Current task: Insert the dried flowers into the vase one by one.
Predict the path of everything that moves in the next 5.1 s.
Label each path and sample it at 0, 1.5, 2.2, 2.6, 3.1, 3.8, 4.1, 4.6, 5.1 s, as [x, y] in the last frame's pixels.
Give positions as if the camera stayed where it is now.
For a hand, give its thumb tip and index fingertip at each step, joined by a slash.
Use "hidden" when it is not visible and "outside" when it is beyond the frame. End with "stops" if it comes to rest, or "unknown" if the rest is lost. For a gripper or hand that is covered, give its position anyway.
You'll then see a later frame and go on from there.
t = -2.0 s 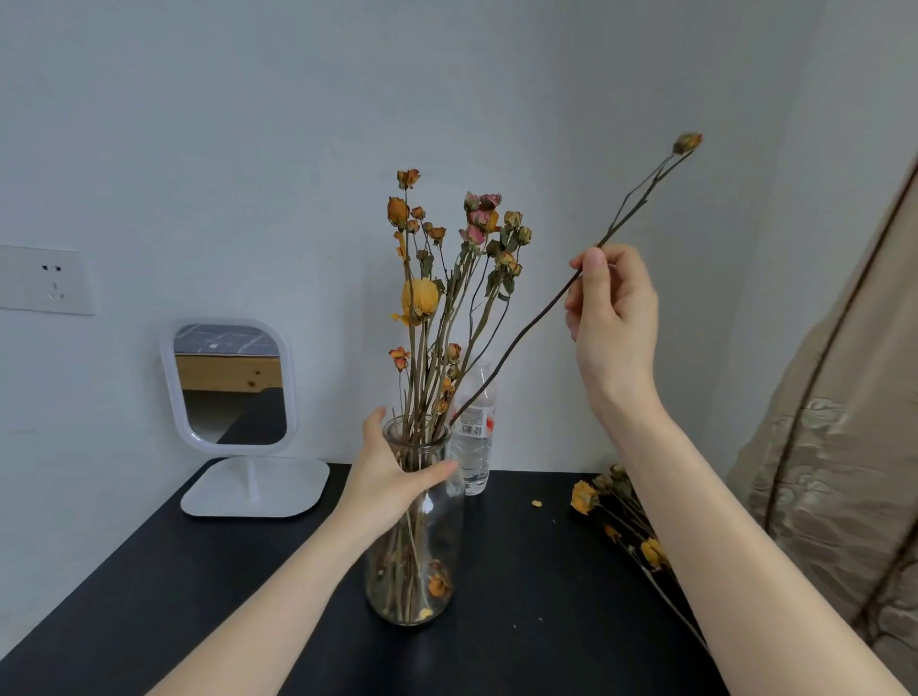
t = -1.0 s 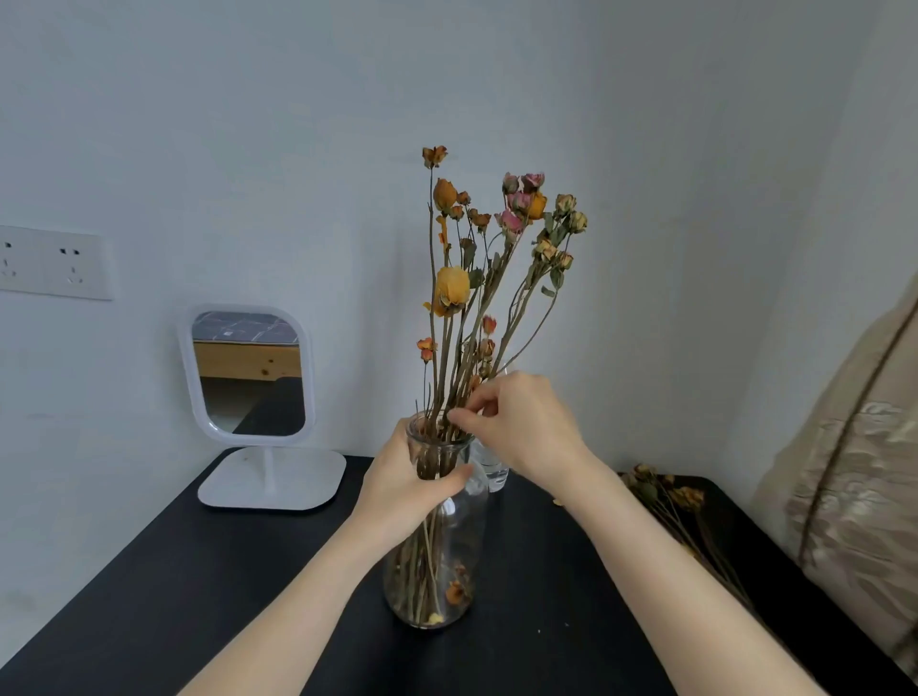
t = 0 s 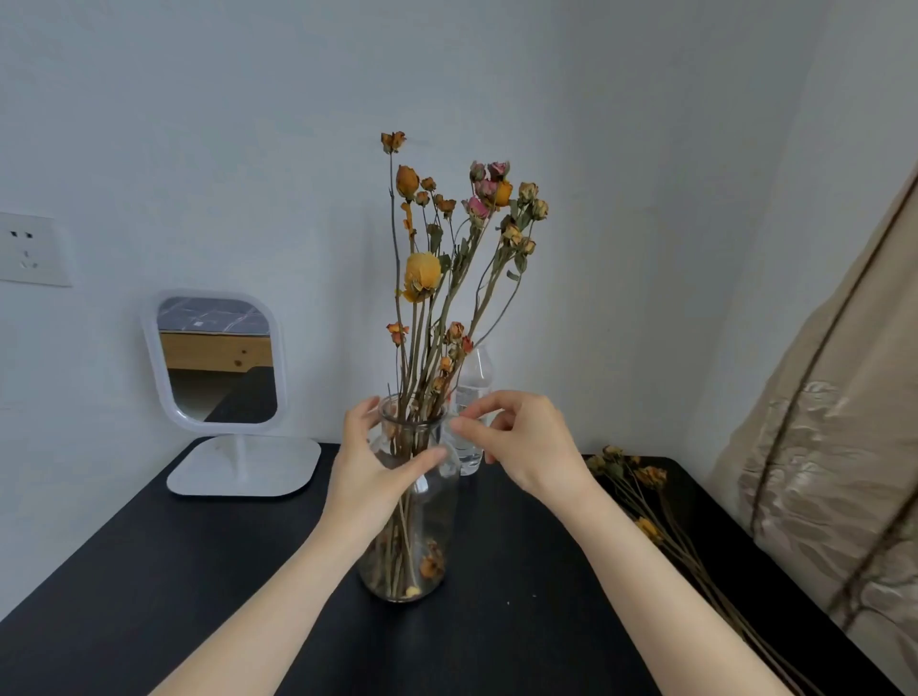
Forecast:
short dried red-orange rosebud: hidden [682, 650] [596, 617] [564, 564] [409, 298] [403, 346] [411, 400] [443, 416] [443, 416]
long dark stem with small orange flower: hidden [727, 603] [723, 561] [676, 460] [582, 348] [544, 339] [533, 335] [566, 218] [541, 219]
left hand: [447, 449]/[388, 395] [681, 591]/[668, 598] [595, 581]/[579, 602] [569, 527]/[572, 538] [411, 306]/[419, 309] [400, 323]/[406, 326] [414, 386]/[414, 385] [440, 453]/[408, 402] [453, 457]/[420, 415]
right hand: [450, 414]/[458, 417] [707, 573]/[721, 596] [711, 528]/[716, 562] [673, 442]/[660, 458] [584, 339]/[563, 353] [548, 327]/[526, 343] [538, 327]/[516, 340] [545, 243]/[524, 254] [521, 246]/[504, 259]

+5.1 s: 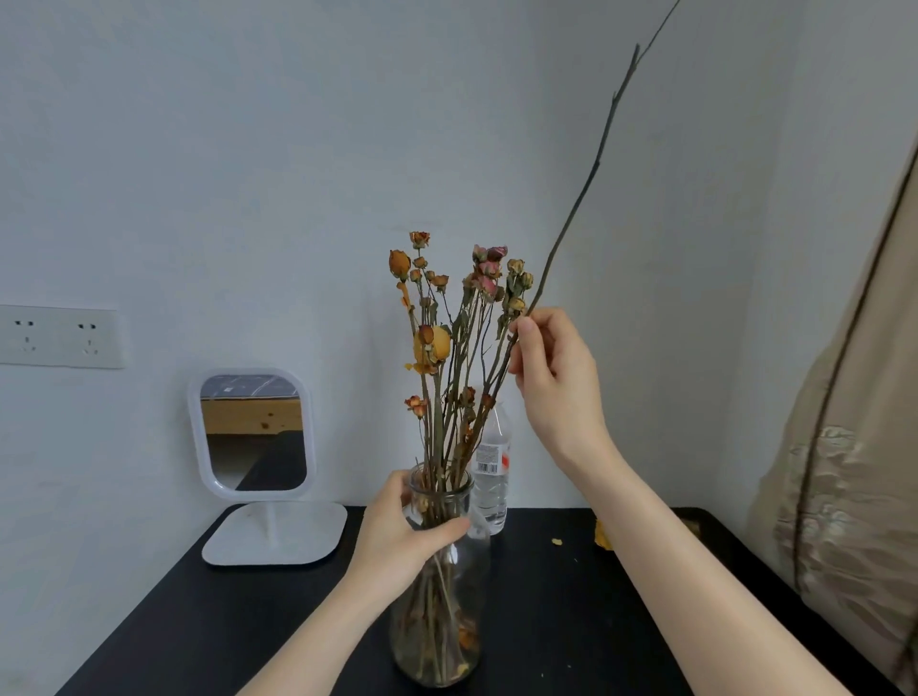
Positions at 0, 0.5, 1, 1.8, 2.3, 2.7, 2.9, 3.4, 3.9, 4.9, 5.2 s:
long dark stem with small orange flower: [539, 294] [494, 390] [486, 424] [489, 419] [489, 419] [489, 419] [489, 419] [489, 419] [489, 419] hidden hidden
dried pale green rose: hidden hidden hidden hidden hidden outside outside outside outside [539, 471] [481, 498]
long-stemmed dried yellow rose: [761, 685] [761, 685] [761, 685] [761, 685] [761, 685] [761, 685] [762, 691] [776, 688] [770, 651] [647, 469] [598, 447]
left hand: [474, 517]/[440, 476] [502, 508]/[452, 477] [508, 510]/[451, 480] [507, 533]/[456, 500] [691, 644]/[672, 625] [746, 662]/[745, 689] [739, 666]/[746, 683] [730, 628]/[738, 650] [715, 625]/[721, 639] [542, 439]/[539, 435] [504, 452]/[512, 465]
right hand: [523, 319]/[509, 330] [487, 409]/[486, 424] [480, 403]/[484, 413] [556, 487]/[555, 493] [750, 624]/[759, 631] [737, 649]/[754, 659] [734, 653]/[749, 673] [733, 639]/[761, 673] [742, 600]/[749, 631] [650, 432]/[632, 452] [602, 410]/[584, 435]

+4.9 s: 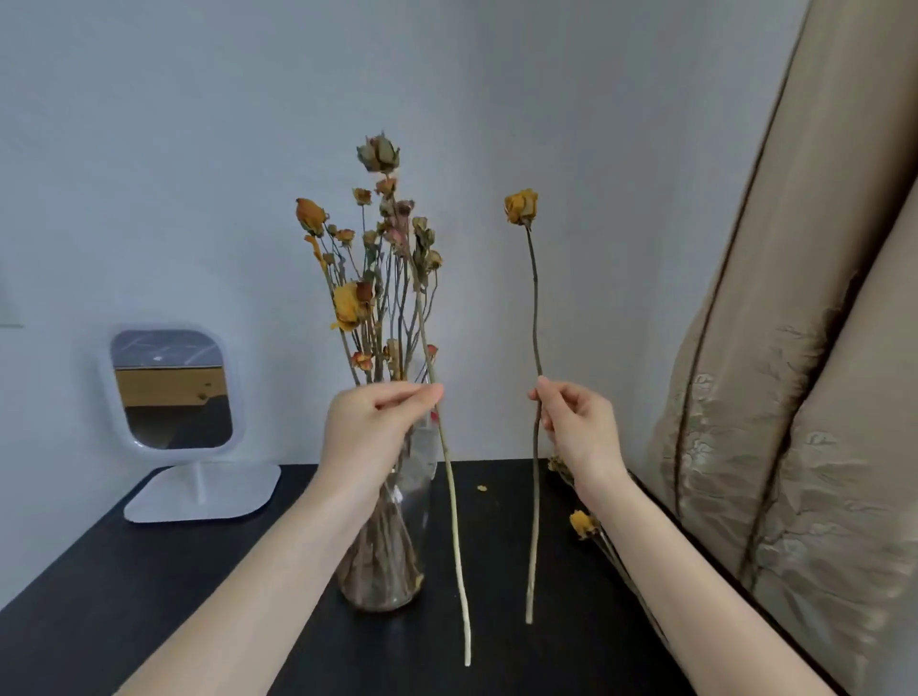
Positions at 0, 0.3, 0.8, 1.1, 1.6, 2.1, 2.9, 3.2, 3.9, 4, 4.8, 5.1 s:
dried pale green rose: [436, 409] [373, 429] [390, 329] [327, 186] [334, 244] [371, 338] [380, 385] stops
long-stemmed dried yellow rose: [539, 409] [496, 390] [507, 384] [500, 375] [490, 378] [488, 386] [477, 364] [486, 291] [462, 269] [445, 282] [400, 353] [397, 357]
left hand: [440, 380]/[440, 378] [398, 388]/[406, 401] [414, 306]/[426, 317] [333, 180]/[352, 187] [341, 248]/[357, 249] [375, 344]/[373, 354] [380, 413]/[346, 393] [413, 463]/[375, 422] [414, 458]/[386, 434] stops
right hand: [543, 377]/[526, 394] [501, 357]/[484, 379] [513, 350]/[495, 368] [507, 343]/[487, 363] [496, 350]/[478, 370] [492, 356]/[475, 375] [480, 345]/[462, 364] [493, 287]/[466, 303] [464, 273]/[443, 285] [446, 285]/[428, 297] [387, 369]/[393, 376] [393, 330]/[396, 342]

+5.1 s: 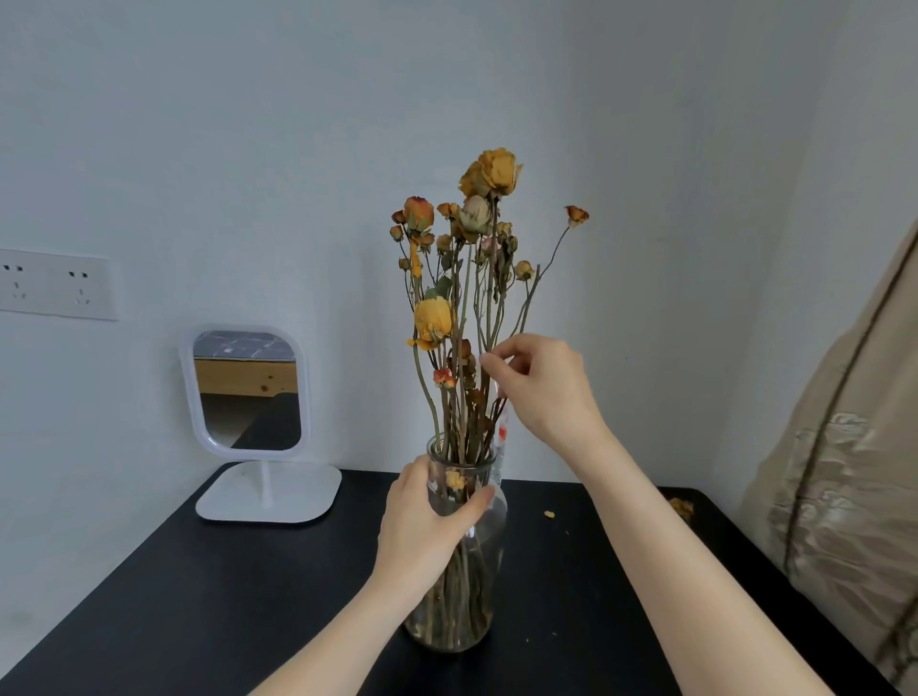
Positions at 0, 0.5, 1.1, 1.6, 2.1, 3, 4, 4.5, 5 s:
long-stemmed dried yellow rose: [485, 376] [488, 394] stops
short-stemmed dried yellow rose: hidden hidden outside outside outside outside [576, 527] [419, 285] [413, 288]
dried stem with cluster of pale buds: hidden hidden [778, 667] [778, 667] [862, 693] outside [748, 459] [658, 448] [650, 444]
left hand: [494, 487]/[457, 455] [496, 487]/[458, 456] [474, 523]/[428, 473] [717, 687]/[717, 686] [730, 660]/[718, 653] [722, 624]/[711, 635] [565, 462]/[570, 472] [418, 251]/[426, 257] [407, 260]/[415, 261]
right hand: [483, 346]/[485, 359] [487, 378]/[490, 369] [552, 527]/[549, 531] [722, 607]/[720, 598] [718, 643]/[739, 648] [762, 606]/[767, 617] [659, 439]/[648, 435] [611, 426]/[598, 425] [613, 430]/[601, 429]

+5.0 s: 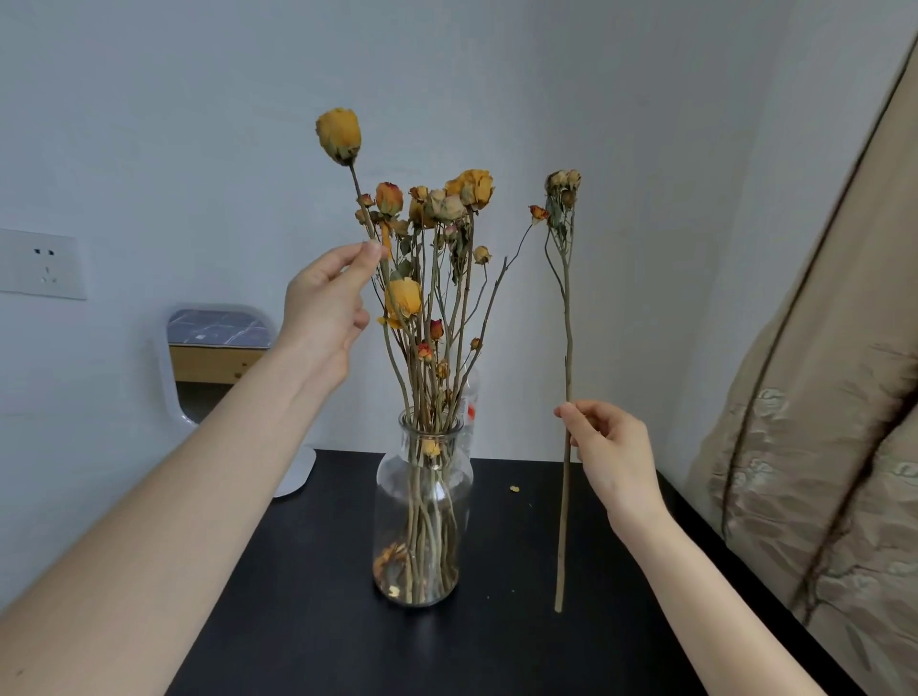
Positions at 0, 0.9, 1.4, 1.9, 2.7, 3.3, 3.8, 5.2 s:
short-stemmed dried yellow rose: [380, 265] [421, 407] [430, 431] [419, 446] [428, 464] stops
dried stem with cluster of pale buds: [568, 390] [551, 403] [549, 406] [544, 409] [553, 345] [565, 253] [513, 279] [457, 346]
left hand: [377, 242]/[384, 243] [419, 382]/[423, 384] [427, 392]/[426, 391] [417, 410]/[418, 411] [452, 465]/[410, 421] [464, 455]/[428, 432] stops
right hand: [566, 402]/[556, 402] [552, 411]/[543, 413] [549, 413]/[542, 415] [544, 415]/[539, 416] [553, 359]/[534, 362] [555, 271]/[529, 276] [504, 300]/[481, 306] [438, 366]/[448, 382]

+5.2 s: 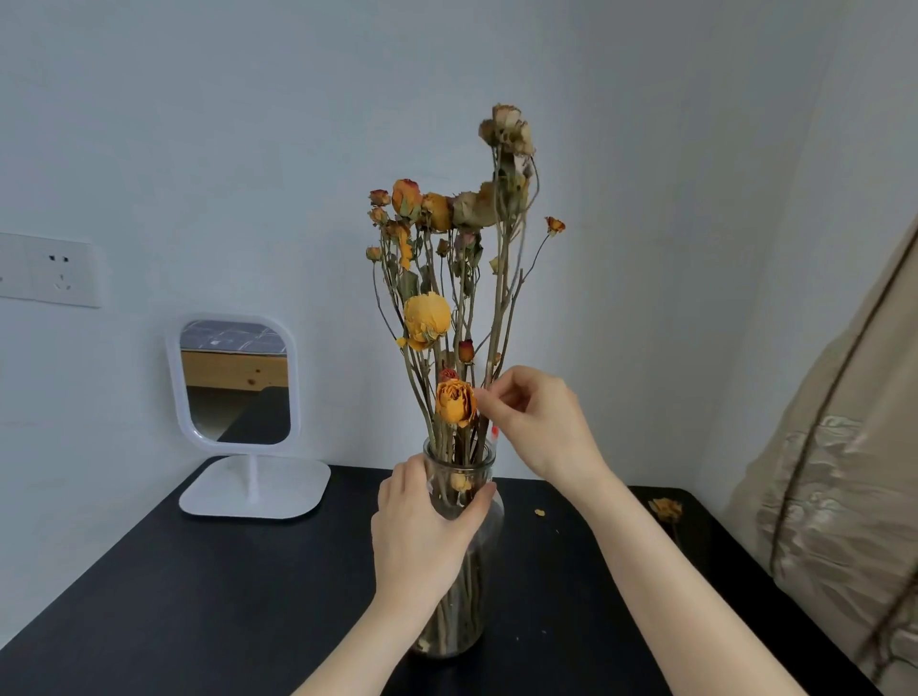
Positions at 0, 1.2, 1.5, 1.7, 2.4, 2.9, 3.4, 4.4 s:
dried stem with cluster of pale buds: [492, 366] [481, 392] stops
dried brownish rose with wavy stem: hidden [739, 660] [739, 660] [740, 660] [698, 601] [656, 299] [614, 274] [524, 328]
right hand: [468, 386]/[480, 404] [628, 475]/[627, 476] [702, 592]/[732, 599] [694, 626]/[731, 633] [665, 563]/[677, 576] [626, 314]/[612, 338] [593, 289]/[572, 309] [512, 342]/[506, 362]

